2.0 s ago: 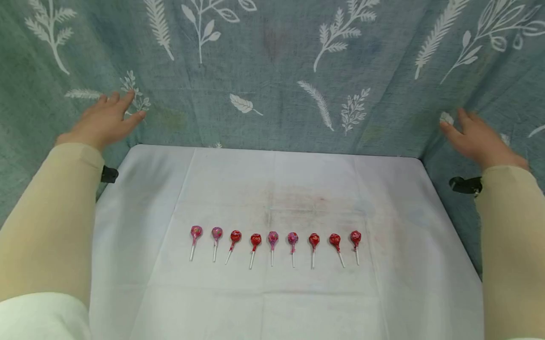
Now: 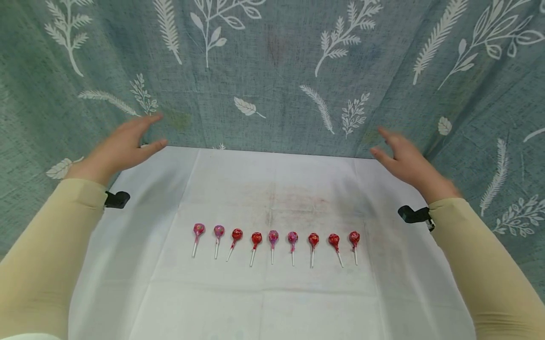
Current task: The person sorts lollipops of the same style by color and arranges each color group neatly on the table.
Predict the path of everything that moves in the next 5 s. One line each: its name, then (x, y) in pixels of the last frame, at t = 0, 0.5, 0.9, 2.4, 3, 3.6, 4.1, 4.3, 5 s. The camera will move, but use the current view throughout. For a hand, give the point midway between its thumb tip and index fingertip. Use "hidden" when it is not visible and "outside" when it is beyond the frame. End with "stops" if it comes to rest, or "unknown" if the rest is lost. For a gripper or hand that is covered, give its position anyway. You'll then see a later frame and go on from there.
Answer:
pink lollipop: (198, 232) (198, 232) (198, 232) (198, 232) (198, 232) (200, 230) (203, 225) (205, 213) (233, 182)
left hand: (156, 128) (163, 146) (168, 161) (177, 203) (183, 219) (193, 227) (197, 220) (200, 210) (227, 178)
right hand: (363, 140) (335, 151) (310, 166) (241, 211) (219, 224) (208, 227) (210, 231) stops

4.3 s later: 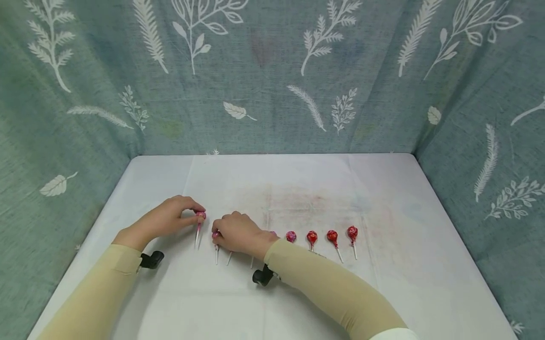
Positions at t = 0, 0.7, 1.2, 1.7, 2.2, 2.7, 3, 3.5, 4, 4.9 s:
pink lollipop: (200, 219) (227, 186) (240, 176) stops
pink lollipop: (216, 236) (217, 237) (217, 238) (217, 238) (219, 237) (220, 226) (228, 215) (241, 204) (255, 194) (267, 177)
left hand: (195, 217) (221, 183) (235, 173) stops
right hand: (207, 237) (209, 238) (210, 238) (209, 238) (209, 236) (210, 224) (218, 213) (231, 201) (243, 191) (257, 174)

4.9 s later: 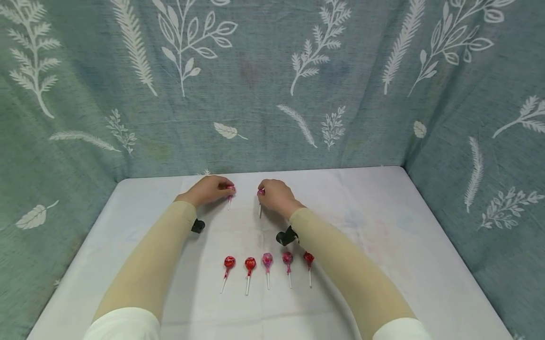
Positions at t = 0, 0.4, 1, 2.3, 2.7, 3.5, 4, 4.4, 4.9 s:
pink lollipop: (261, 195) (257, 190) (251, 189) stops
left hand: (225, 190) (225, 191) (224, 191) (219, 191) (224, 197) (245, 220) (253, 237) (259, 251) (261, 261)
right hand: (249, 191) (246, 187) (241, 187) (256, 193) (266, 201) (278, 221) (284, 233) (282, 247) (275, 257)

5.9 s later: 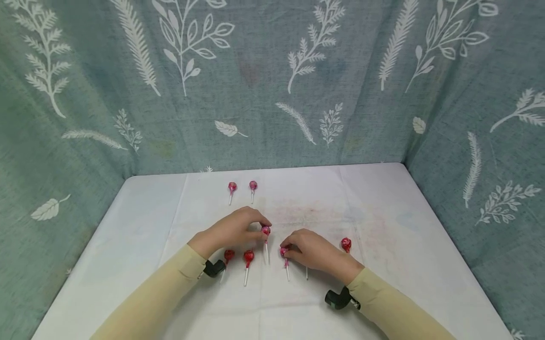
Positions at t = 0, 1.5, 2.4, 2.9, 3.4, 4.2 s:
pink lollipop: (266, 233) (272, 191) (275, 186) stops
pink lollipop: (284, 254) (285, 255) (284, 255) (285, 246) (292, 231) (304, 211)
left hand: (259, 233) (265, 191) (268, 185) stops
right hand: (272, 251) (273, 252) (273, 251) (275, 243) (281, 228) (292, 209)

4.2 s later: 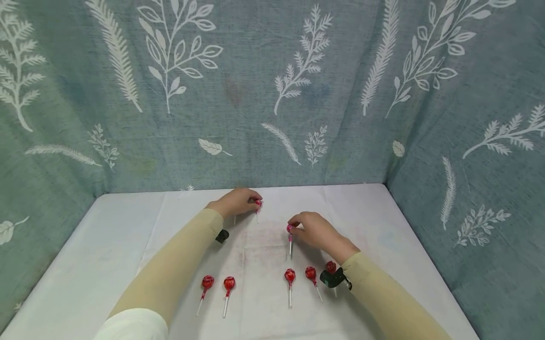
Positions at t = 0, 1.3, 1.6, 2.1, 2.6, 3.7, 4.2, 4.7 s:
pink lollipop: (290, 231) (285, 206) (280, 203) (275, 204) stops
left hand: (252, 204) (251, 205) (250, 206) (250, 206) (250, 204) (242, 207) (222, 228) (200, 252)
right hand: (278, 229) (273, 204) (269, 202) (263, 202) (262, 200) (268, 212) (256, 229) (240, 253)

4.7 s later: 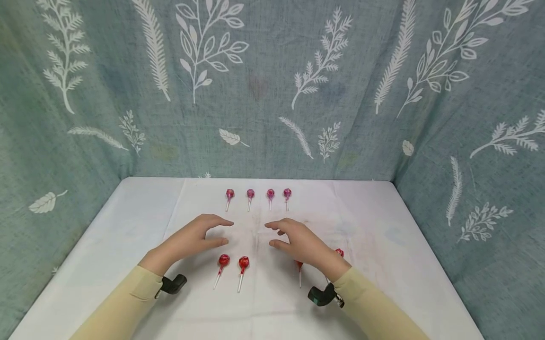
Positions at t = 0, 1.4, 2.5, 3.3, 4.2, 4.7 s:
red lollipop: (223, 263) (224, 261) (215, 236) (213, 220) stops
red lollipop: (244, 264) (244, 264) (244, 265) (244, 265) (245, 261) (252, 243)
left hand: (221, 232) (217, 257) (208, 234) (206, 218) stops
right hand: (258, 235) (233, 258) (234, 261) (233, 261) (235, 256) (241, 240)

